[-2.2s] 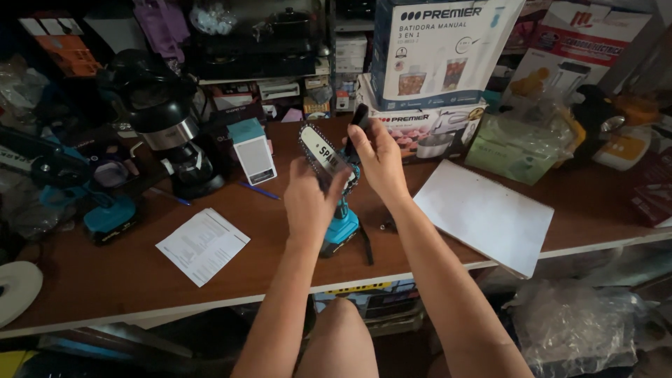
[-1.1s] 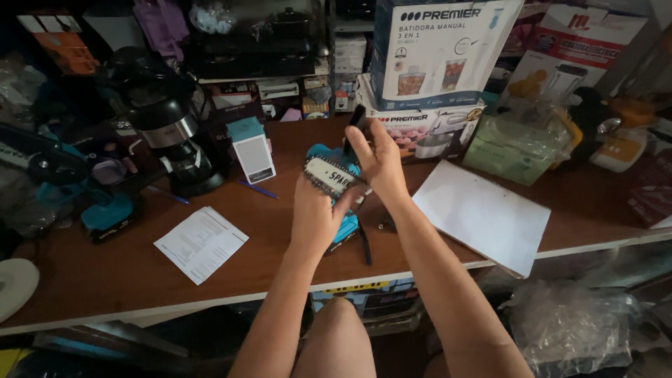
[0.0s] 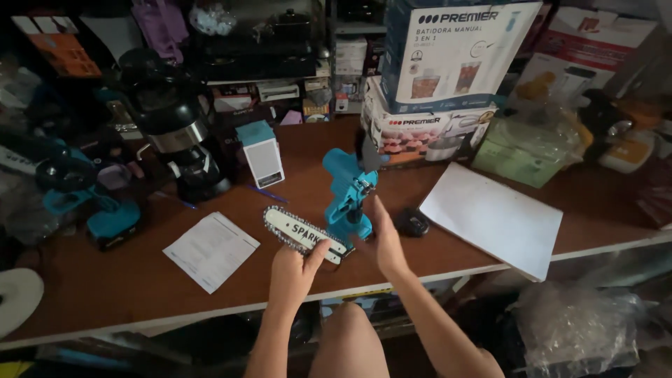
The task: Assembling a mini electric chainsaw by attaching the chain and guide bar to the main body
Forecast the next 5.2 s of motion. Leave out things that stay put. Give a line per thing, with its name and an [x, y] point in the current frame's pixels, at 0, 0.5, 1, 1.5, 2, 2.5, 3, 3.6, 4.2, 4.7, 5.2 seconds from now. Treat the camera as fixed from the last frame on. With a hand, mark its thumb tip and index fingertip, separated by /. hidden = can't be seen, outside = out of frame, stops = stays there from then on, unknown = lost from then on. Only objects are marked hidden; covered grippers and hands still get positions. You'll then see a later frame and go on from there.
teal mini chainsaw body: [350, 192] [353, 189] [349, 159] [345, 143] [326, 142] stops
white SPARK guide bar: [304, 233] [295, 246] [311, 199] [308, 195] [305, 200] [304, 203] [303, 207] [311, 198] [335, 194] [345, 195] [347, 195]
dark saw chain loop: [294, 219] [286, 233] [301, 202] [304, 183] [303, 184] [313, 197] [313, 200] [290, 191] [293, 199] stops
black battery pack: [346, 244] [339, 246] [335, 201] [325, 185] [300, 179] stops
left hand: [328, 245]/[318, 245] [317, 254]/[311, 268] [327, 207]/[321, 217] [323, 202]/[323, 205] [319, 212]/[316, 218] [317, 212]/[310, 217] [316, 214]/[305, 223] [312, 200]/[305, 223] [286, 190]/[300, 197] [303, 192]/[300, 197] [306, 194]/[300, 193]
right hand: [353, 236]/[378, 197] [349, 218]/[373, 197] [342, 185]/[367, 167] [345, 182]/[366, 157] [324, 205]/[323, 195] [322, 204]/[324, 204] [325, 201]/[327, 196] [340, 197]/[339, 201] [372, 186]/[369, 195] [382, 184]/[377, 192] [384, 184]/[378, 190]

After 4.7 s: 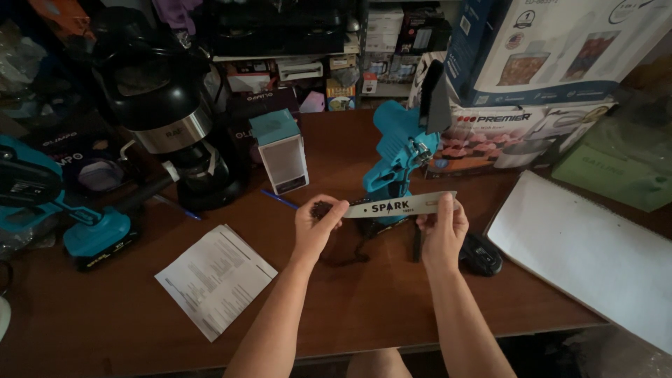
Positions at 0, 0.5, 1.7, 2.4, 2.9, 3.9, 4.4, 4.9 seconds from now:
white SPARK guide bar: [397, 206] [399, 205] [400, 201] [400, 205] [409, 206] [435, 265] [432, 260] [439, 262]
dark saw chain loop: [331, 213] [331, 214] [331, 214] [327, 213] [340, 217] [354, 245] [350, 241] [370, 251]
left hand: [348, 203]/[344, 208] [351, 206]/[343, 203] [352, 206]/[345, 201] [348, 205]/[342, 201] [356, 208]/[347, 200] [354, 208]/[345, 200] [351, 211]/[341, 203] [379, 231]/[369, 225]
right hand: [447, 196]/[439, 205] [449, 195]/[439, 202] [394, 207]/[403, 201] [387, 210]/[394, 207] [411, 209]/[410, 208] [421, 265]/[452, 246] [424, 260]/[445, 243] [377, 248]/[379, 234]

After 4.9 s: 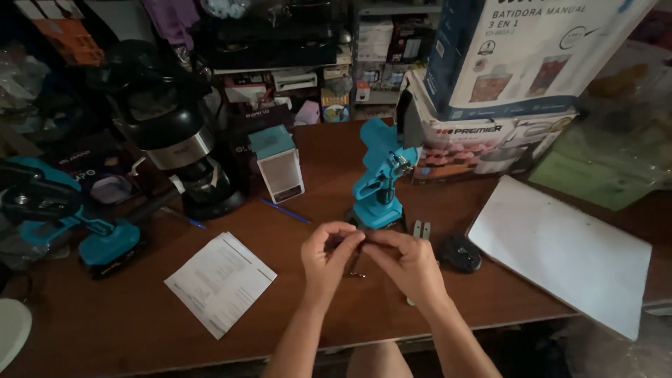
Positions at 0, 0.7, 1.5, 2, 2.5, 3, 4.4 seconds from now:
dark saw chain loop: [356, 254] [377, 249] [361, 246] [354, 257] [359, 260] [387, 266] [406, 280]
left hand: [364, 235]/[355, 229] [373, 263]/[381, 260] [341, 258]/[352, 253] [346, 238]/[357, 232] [353, 239]/[361, 229] [370, 266]/[372, 252] [351, 216]/[336, 203]
right hand: [362, 251]/[364, 238] [392, 239]/[391, 232] [411, 246]/[410, 238] [372, 283]/[379, 281] [374, 283]/[378, 285] [417, 263]/[414, 256] [373, 214]/[396, 185]

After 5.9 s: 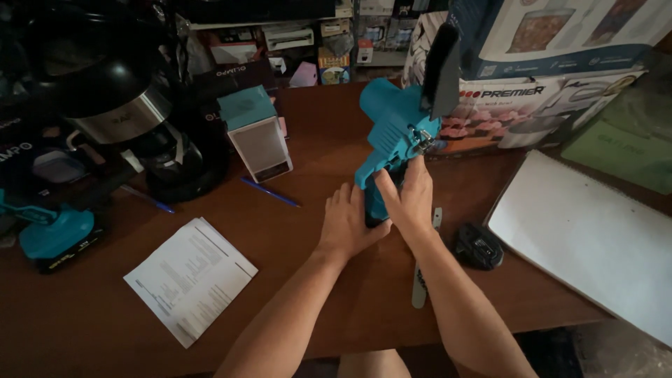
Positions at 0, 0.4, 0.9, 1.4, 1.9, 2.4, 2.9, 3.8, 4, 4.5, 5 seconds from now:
teal mini chainsaw body: [401, 136] [426, 150] [430, 155] [411, 145] [404, 147] [465, 147] [505, 183] [506, 175] [507, 176] [521, 202] [536, 213]
black battery pack: [375, 216] [381, 222] [381, 225] [381, 224] [375, 223] [353, 197] [360, 212] [367, 214] [367, 214] [375, 204] [369, 205]
left hand: [388, 229]/[363, 189] [390, 225]/[371, 182] [390, 225]/[373, 180] [394, 233]/[369, 195] [385, 240]/[356, 194] [378, 223]/[348, 163] [385, 206]/[378, 195] [375, 221]/[372, 213] [376, 220]/[373, 211] [379, 223]/[378, 212] [394, 250]/[369, 188]
right hand: [384, 170]/[409, 144] [378, 161]/[392, 184] [386, 169]/[393, 176] [381, 186]/[396, 169] [378, 192]/[391, 167] [399, 175]/[411, 171] [401, 176]/[416, 169] [417, 172]/[429, 165] [419, 167]/[430, 158] [427, 167]/[436, 158] [426, 185]/[438, 177]

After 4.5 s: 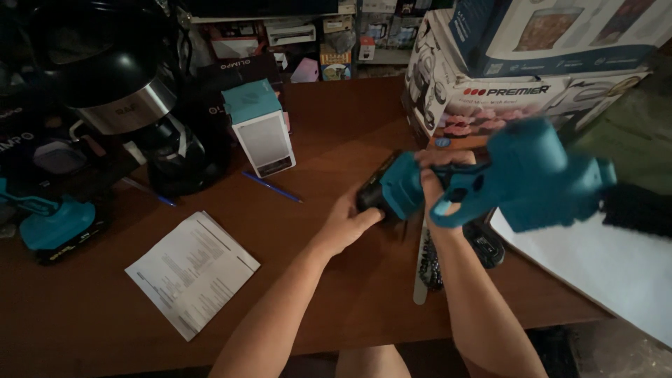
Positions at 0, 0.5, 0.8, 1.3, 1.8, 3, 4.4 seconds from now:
teal mini chainsaw body: [520, 189] [536, 199] [543, 208] [645, 343] outside outside outside
black battery pack: [378, 192] [374, 193] [375, 217] [392, 326] outside [420, 350] outside
left hand: [381, 213]/[379, 203] [395, 240]/[371, 179] [393, 255]/[362, 193] [439, 377]/[362, 286] outside/[385, 347] outside outside
right hand: [429, 159]/[438, 150] [428, 176]/[439, 168] [445, 185]/[449, 179] [520, 290]/[512, 290] outside outside outside

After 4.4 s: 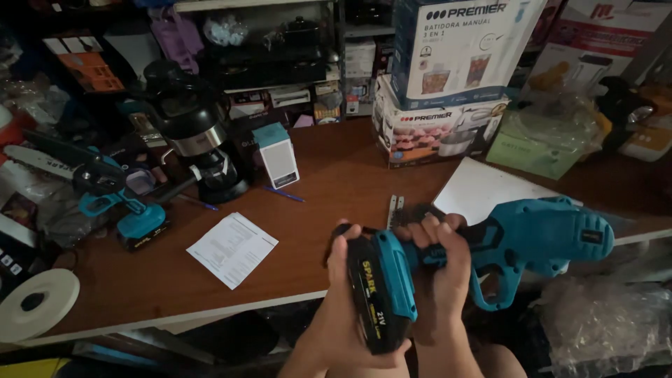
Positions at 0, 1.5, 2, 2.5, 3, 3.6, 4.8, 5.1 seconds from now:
teal mini chainsaw body: [520, 239] [473, 180] [378, 196] [357, 204] [342, 186] [333, 183] stops
black battery pack: [374, 293] [313, 246] [312, 218] [310, 213] [314, 208] [308, 208] [311, 212] [311, 212]
left hand: [405, 342]/[337, 235] [289, 242]/[302, 230] [305, 213]/[297, 211] [305, 214]/[294, 208] [305, 220]/[295, 209] [300, 217]/[287, 204] [402, 247]/[397, 238] [384, 239]/[382, 233]
right hand: [440, 227]/[451, 238] [414, 179]/[419, 191] [358, 214]/[377, 203] [348, 219]/[359, 207] [328, 200]/[339, 189] [336, 221]/[348, 194] [422, 231]/[430, 216] [422, 231]/[430, 217]

